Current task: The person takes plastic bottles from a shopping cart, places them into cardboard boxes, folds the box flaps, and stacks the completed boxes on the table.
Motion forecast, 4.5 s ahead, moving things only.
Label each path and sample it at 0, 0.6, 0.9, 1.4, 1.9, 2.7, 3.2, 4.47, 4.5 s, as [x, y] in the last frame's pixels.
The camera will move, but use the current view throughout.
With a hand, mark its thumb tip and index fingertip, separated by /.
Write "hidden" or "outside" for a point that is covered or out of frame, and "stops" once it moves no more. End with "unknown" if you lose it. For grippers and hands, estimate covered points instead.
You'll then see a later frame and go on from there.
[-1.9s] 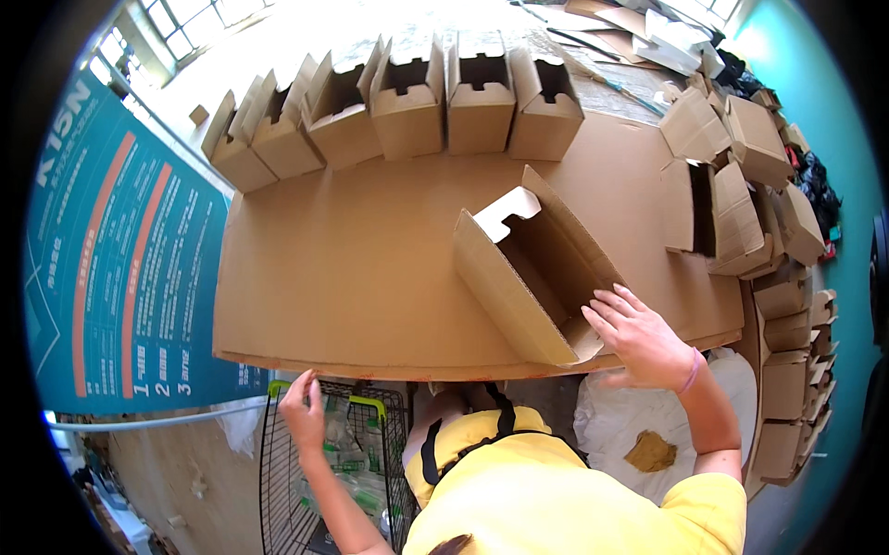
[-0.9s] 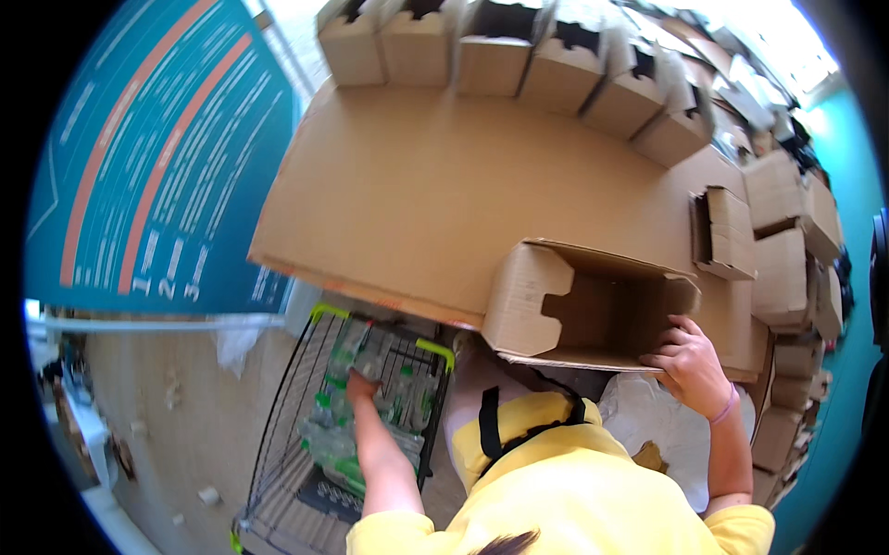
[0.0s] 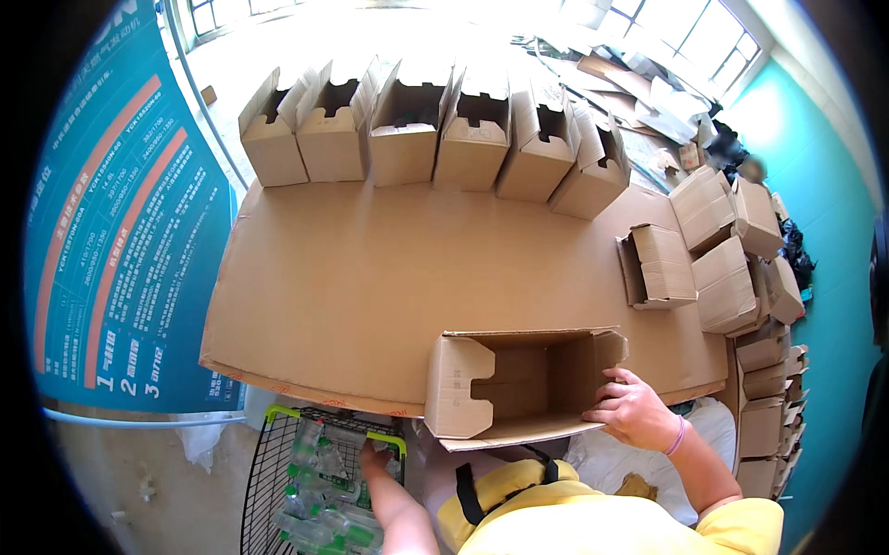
brown cardboard box: [525, 386] [521, 385] [507, 374] [495, 361] [514, 351] [516, 337] [503, 334] stops
clear plastic bottle with green cap: hidden hidden [367, 459] [254, 479] [532, 344] [505, 335] stops
left hand: [380, 441]/[373, 433] [361, 432]/[366, 437] [350, 441]/[361, 438] [276, 502]/[235, 443] [511, 378]/[516, 323] [495, 325]/[492, 315] [320, 487]/[310, 486] [194, 456]/[178, 384] [209, 452]/[194, 365]
right hand: [598, 425]/[589, 419] [595, 427]/[585, 418] [585, 413]/[581, 408] [575, 405]/[572, 402] [565, 402]/[565, 404] [571, 396]/[564, 389] [580, 380]/[577, 369] [563, 396]/[561, 393] [562, 396]/[559, 392]

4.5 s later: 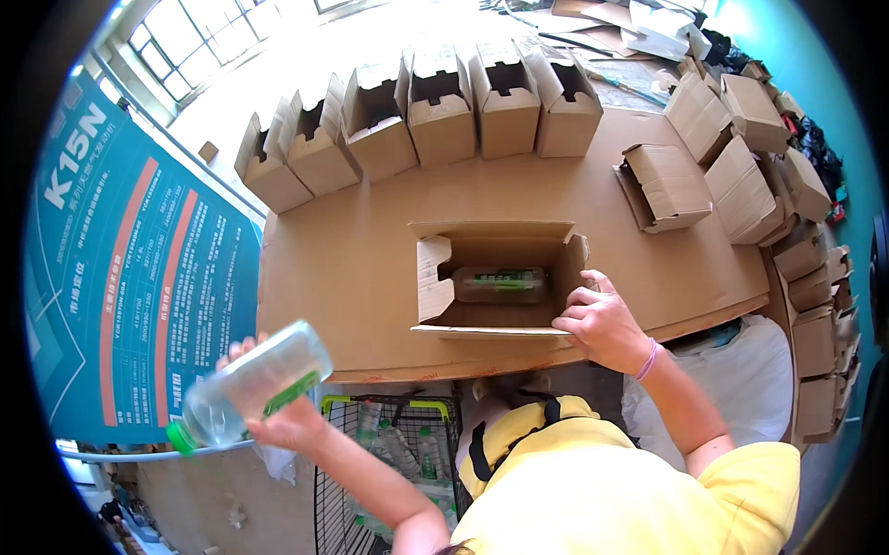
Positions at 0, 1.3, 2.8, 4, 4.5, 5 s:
brown cardboard box: [499, 280] [523, 264] [484, 294] [269, 227] [267, 235] [268, 221]
clear plastic bottle with green cap: [253, 387] [526, 307] hidden hidden hidden hidden
left hand: [253, 415]/[239, 355] [496, 308]/[485, 277] [497, 371]/[460, 309] [294, 249]/[255, 242] [282, 245]/[250, 236] [297, 266]/[272, 247]
right hand: [570, 332]/[566, 329] [575, 333]/[579, 297] [543, 257]/[547, 243] [284, 251]/[302, 246] [422, 308]/[415, 304] [745, 214]/[756, 205]

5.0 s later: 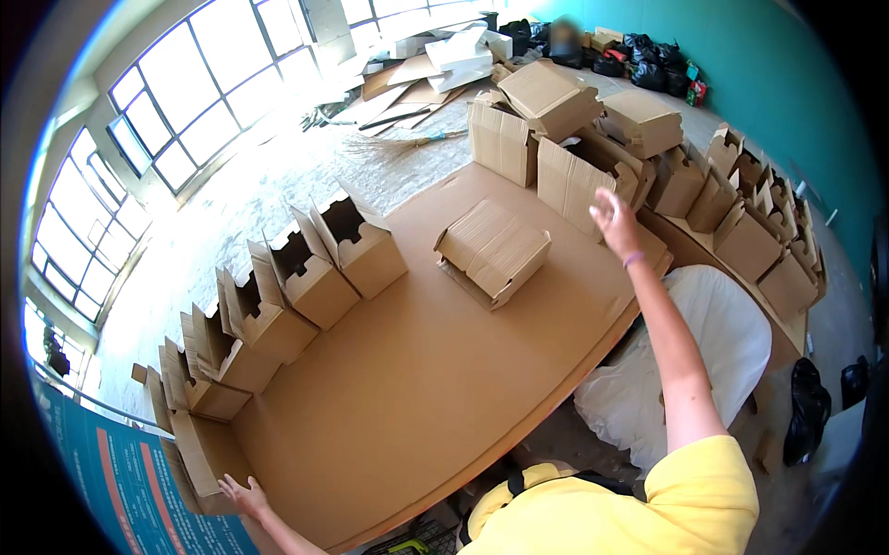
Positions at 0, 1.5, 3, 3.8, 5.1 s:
brown cardboard box: [583, 187] [359, 483] [387, 464] [385, 483] [394, 457]
clear plastic bottle with green cap: hidden hidden outside [402, 464] [388, 459]
left hand: [249, 483]/[223, 476] outside outside [405, 494]/[394, 456] outside
right hand: [585, 212]/[592, 193] [442, 482]/[418, 486] [462, 476]/[470, 465] [465, 487]/[467, 485] [472, 453]/[469, 446]

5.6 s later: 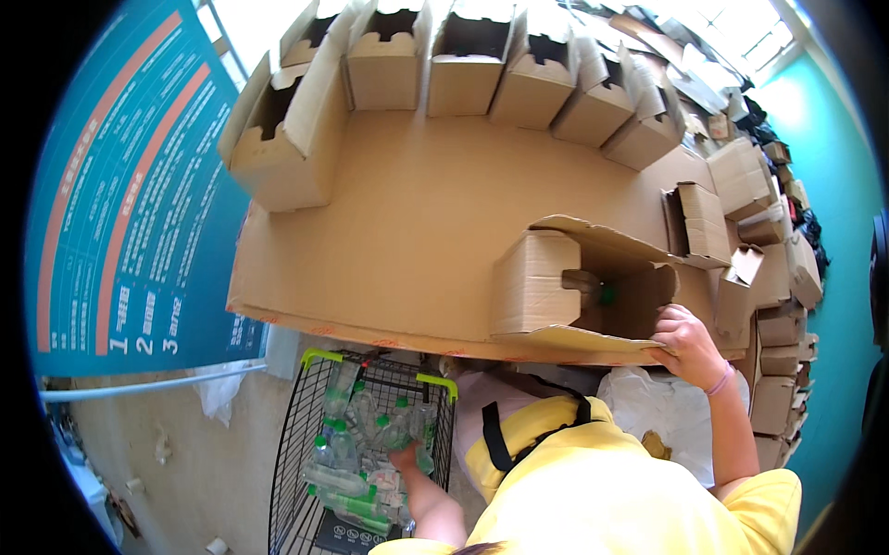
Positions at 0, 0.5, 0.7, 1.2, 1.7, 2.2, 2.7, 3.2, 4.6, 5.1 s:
brown cardboard box: [586, 289] [591, 292] [592, 285] [609, 287] [618, 291] [593, 290] [594, 308] [528, 279] [379, 114] [372, 135]
clear plastic bottle with green cap: [399, 441] [337, 419] [334, 387] [576, 302] [601, 327] hidden hidden hidden hidden hidden
left hand: [418, 439]/[400, 439] [356, 428]/[331, 406] [387, 431]/[330, 326] [558, 327]/[572, 277] [599, 310]/[600, 269] [541, 279]/[528, 236] [569, 342]/[582, 262] [562, 369]/[547, 308] [403, 158]/[385, 124] [363, 152]/[354, 123]
right hand: [650, 355]/[657, 348] [636, 358]/[644, 353] [633, 352]/[642, 347] [631, 354]/[641, 348] [636, 353]/[648, 326] [625, 326]/[649, 288] [630, 330]/[622, 313] [581, 227]/[561, 210] [575, 295]/[549, 279] [709, 292]/[701, 277]

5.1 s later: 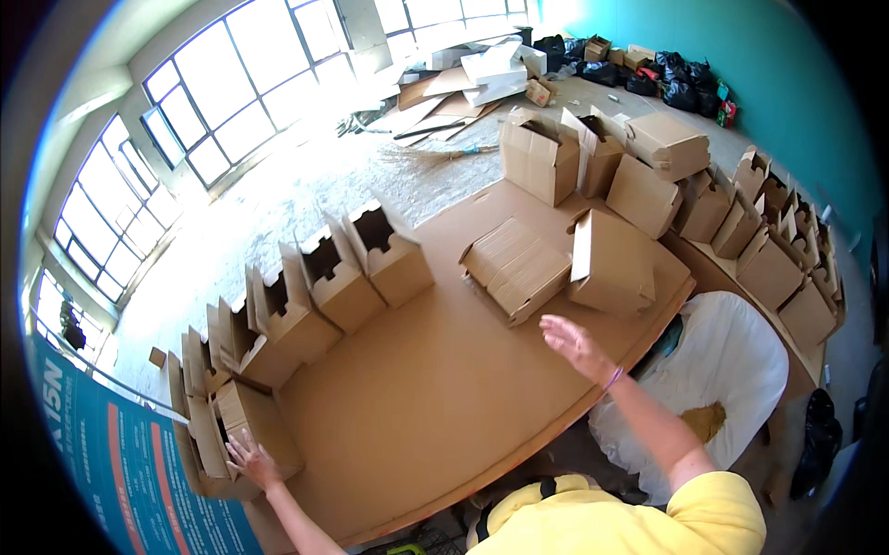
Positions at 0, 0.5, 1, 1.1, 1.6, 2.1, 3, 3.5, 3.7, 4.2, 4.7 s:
brown cardboard box: [539, 157] [535, 158] [527, 159] [526, 163] [443, 257] [394, 460] [408, 474] [425, 481] [429, 474] [427, 476] [409, 487]
clear plastic bottle with green cap: hidden hidden hidden hidden hidden hidden outside outside outside [343, 522] [446, 472]
left hand: [260, 446]/[242, 433] [514, 435]/[496, 414] [514, 443]/[496, 420] [516, 441]/[498, 419] [509, 437]/[498, 421] outside outside outside outside [391, 535]/[339, 490] [425, 474]/[429, 447]
right hand: [548, 334]/[541, 317] [538, 167]/[549, 146] [533, 165]/[538, 164] [540, 157]/[547, 161] [534, 223]/[533, 233] [451, 441]/[452, 438] [481, 493]/[473, 479] [499, 496]/[497, 489] [503, 491]/[506, 483] [486, 500]/[490, 492] [488, 508]/[489, 503]

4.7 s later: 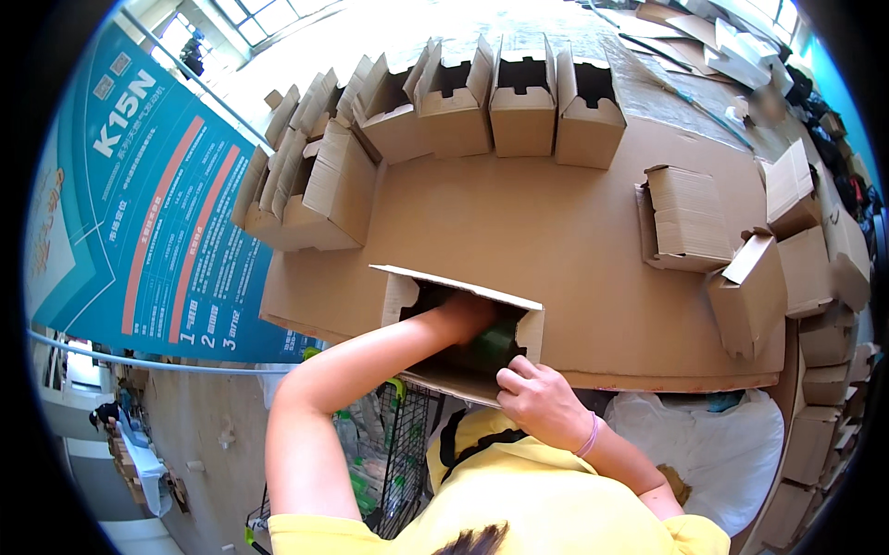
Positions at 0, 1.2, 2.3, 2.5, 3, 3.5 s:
brown cardboard box: [461, 333] [476, 314] [461, 317] [459, 314] [465, 316] [464, 322]
clear plastic bottle with green cap: [489, 341] [469, 318] stops
clear plastic bottle with green cap: hidden [414, 474] [278, 395] [264, 335] [488, 336] hidden
left hand: [471, 329]/[494, 307] [435, 483]/[425, 479] [263, 414]/[253, 401] [224, 387]/[217, 340] [491, 350]/[488, 336] [495, 370]/[500, 358]
right hand: [511, 409]/[516, 405] [534, 382]/[530, 370] [509, 383]/[515, 376] [504, 382]/[510, 377] [503, 389]/[513, 383] [497, 389]/[508, 384]

